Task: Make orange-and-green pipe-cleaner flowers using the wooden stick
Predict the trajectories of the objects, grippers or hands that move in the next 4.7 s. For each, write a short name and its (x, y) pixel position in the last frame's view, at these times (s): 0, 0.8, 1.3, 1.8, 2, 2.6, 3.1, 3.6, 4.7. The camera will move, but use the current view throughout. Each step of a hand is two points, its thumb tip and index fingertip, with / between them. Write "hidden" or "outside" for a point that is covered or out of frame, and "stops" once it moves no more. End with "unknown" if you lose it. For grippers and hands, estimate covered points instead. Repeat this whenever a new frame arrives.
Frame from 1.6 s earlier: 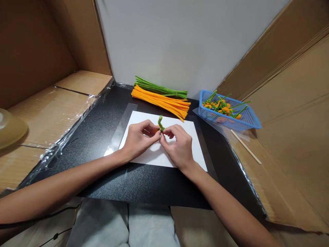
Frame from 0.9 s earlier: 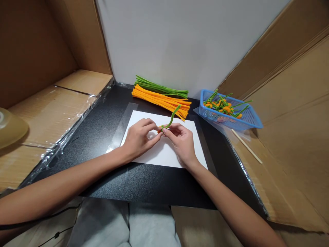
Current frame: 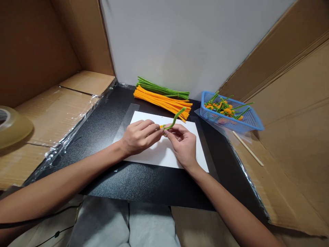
orange-and-green pipe-cleaner flower: (168, 127) (170, 128) (170, 130) (166, 136) (170, 128) (167, 125) (167, 137) (167, 130) (171, 127)
left hand: (161, 134)/(162, 134) (161, 134)/(163, 133) (161, 133)/(162, 133) (163, 132)/(158, 141) (163, 128)/(162, 132) (167, 132)/(164, 128) (164, 132)/(163, 131) (164, 133)/(160, 129) (165, 135)/(164, 125)
right hand: (165, 130)/(165, 127) (165, 132)/(165, 130) (168, 132)/(165, 133) (170, 136)/(161, 133) (170, 131)/(166, 130) (166, 131)/(165, 128) (167, 133)/(164, 135) (166, 132)/(164, 132) (171, 129)/(170, 126)

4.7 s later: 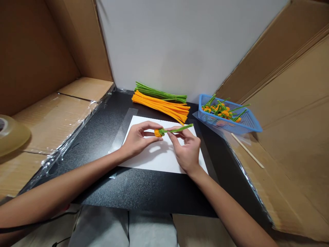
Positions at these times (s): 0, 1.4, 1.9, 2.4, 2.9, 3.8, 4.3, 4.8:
orange-and-green pipe-cleaner flower: (169, 131) (187, 121) (192, 117) hidden hidden hidden hidden hidden
bundle of orange pipe cleaners: (161, 106) (161, 106) (161, 106) (161, 106) (161, 106) (160, 109) (158, 111) (157, 113)
left hand: (163, 140)/(162, 129) (162, 134)/(160, 127) (162, 134)/(160, 131) (161, 134)/(160, 132) (160, 134)/(160, 132) (141, 109)/(145, 104) (144, 110)/(149, 113) (139, 110)/(143, 109)
right hand: (169, 133)/(167, 131) (186, 122)/(185, 122) (191, 119)/(193, 119) (243, 95)/(242, 92) (170, 114)/(171, 105) (176, 117)/(171, 104) (168, 117)/(160, 100) (170, 114)/(164, 110)

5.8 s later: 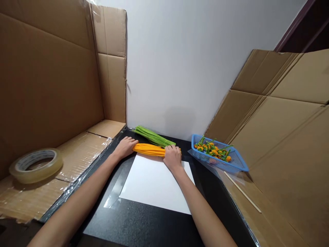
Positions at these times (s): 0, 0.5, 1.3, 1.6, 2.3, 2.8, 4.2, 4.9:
bundle of orange pipe cleaners: (152, 150) (162, 156) (156, 150) (154, 149) (157, 141) (159, 142) (155, 140) (155, 140)
single orange pipe cleaner: hidden hidden hidden hidden hidden hidden (142, 150) (139, 156)
single orange pipe cleaner: hidden hidden hidden hidden hidden hidden (154, 156) (142, 156)
left hand: (136, 146)/(137, 146) (144, 147)/(147, 147) (137, 148)/(141, 143) (139, 152)/(140, 142) (148, 144)/(145, 139) (148, 144)/(144, 140) (134, 149)/(135, 151) (153, 161)/(156, 160)
right hand: (169, 153)/(167, 151) (160, 156)/(154, 142) (177, 153)/(176, 148) (176, 156)/(177, 145) (154, 149)/(153, 145) (157, 145)/(156, 145) (161, 162)/(163, 166) (157, 159)/(156, 164)

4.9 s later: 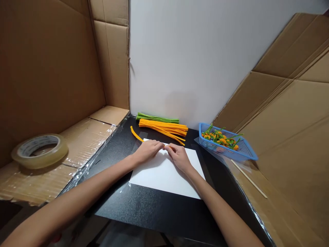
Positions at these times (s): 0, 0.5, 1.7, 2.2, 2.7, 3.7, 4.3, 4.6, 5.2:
single orange pipe cleaner: (145, 143) (136, 145) (142, 151) (139, 152) (140, 148) (139, 141) (139, 143) (139, 142) (142, 137)
single orange pipe cleaner: (149, 144) (153, 133) (171, 188) (172, 194) (181, 196) (191, 193) (194, 191) stops
left hand: (160, 149)/(163, 148) (155, 135)/(158, 136) (165, 147)/(165, 145) (164, 145)/(166, 144) (163, 145)/(166, 147) (162, 148)/(160, 149) (160, 147)/(160, 149) (160, 148)/(161, 150) (162, 149)/(162, 152)
right hand: (165, 147)/(164, 152) (178, 137)/(177, 141) (171, 142)/(168, 141) (168, 143)/(166, 146) (166, 147)/(167, 149) (165, 149)/(163, 150) (164, 152)/(162, 150) (165, 151)/(162, 153) (164, 155)/(165, 158)

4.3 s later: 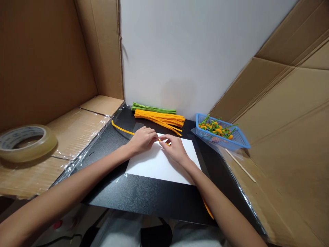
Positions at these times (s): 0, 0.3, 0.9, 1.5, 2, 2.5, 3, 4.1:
single orange pipe cleaner: (134, 134) (135, 133) (138, 127) (133, 124) (132, 125) (133, 126) (133, 125) (133, 123)
left hand: (157, 138)/(156, 140) (157, 139)/(157, 140) (159, 139)/(159, 143) (154, 140)/(156, 142) (151, 143)/(154, 145) (157, 141)/(158, 143) (157, 138)/(157, 140) (152, 141)/(155, 142)
right hand: (160, 142)/(158, 140) (161, 141)/(159, 143) (161, 145)/(161, 148) (160, 145)/(160, 148) (159, 147)/(160, 151) (161, 143)/(159, 146) (160, 140)/(160, 144) (166, 138)/(163, 138)

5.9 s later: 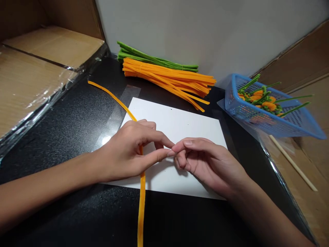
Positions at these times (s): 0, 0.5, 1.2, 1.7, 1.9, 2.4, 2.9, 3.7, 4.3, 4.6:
single orange pipe cleaner: (122, 104) (121, 104) (116, 105) (110, 111) (100, 115) (118, 115) (118, 121) (110, 135) (43, 173) (68, 156)
single orange pipe cleaner: (142, 204) (142, 204) (142, 205) (153, 216) (163, 222) (230, 234) (238, 242) hidden hidden outside
left hand: (173, 151)/(173, 154) (170, 148)/(172, 151) (160, 138)/(169, 142) (155, 119)/(160, 118) (160, 120)/(162, 121) (168, 141)/(168, 141) (166, 147)/(165, 145) (170, 163)/(164, 181) (182, 170)/(173, 191) (173, 159)/(167, 170)
right hand: (184, 142)/(174, 150) (184, 142)/(172, 146) (182, 140)/(168, 141) (158, 165)/(152, 155) (147, 176)/(147, 169) (183, 147)/(175, 142) (177, 151)/(175, 146) (174, 162)/(171, 157) (183, 162)/(179, 178) (179, 149)/(183, 176)

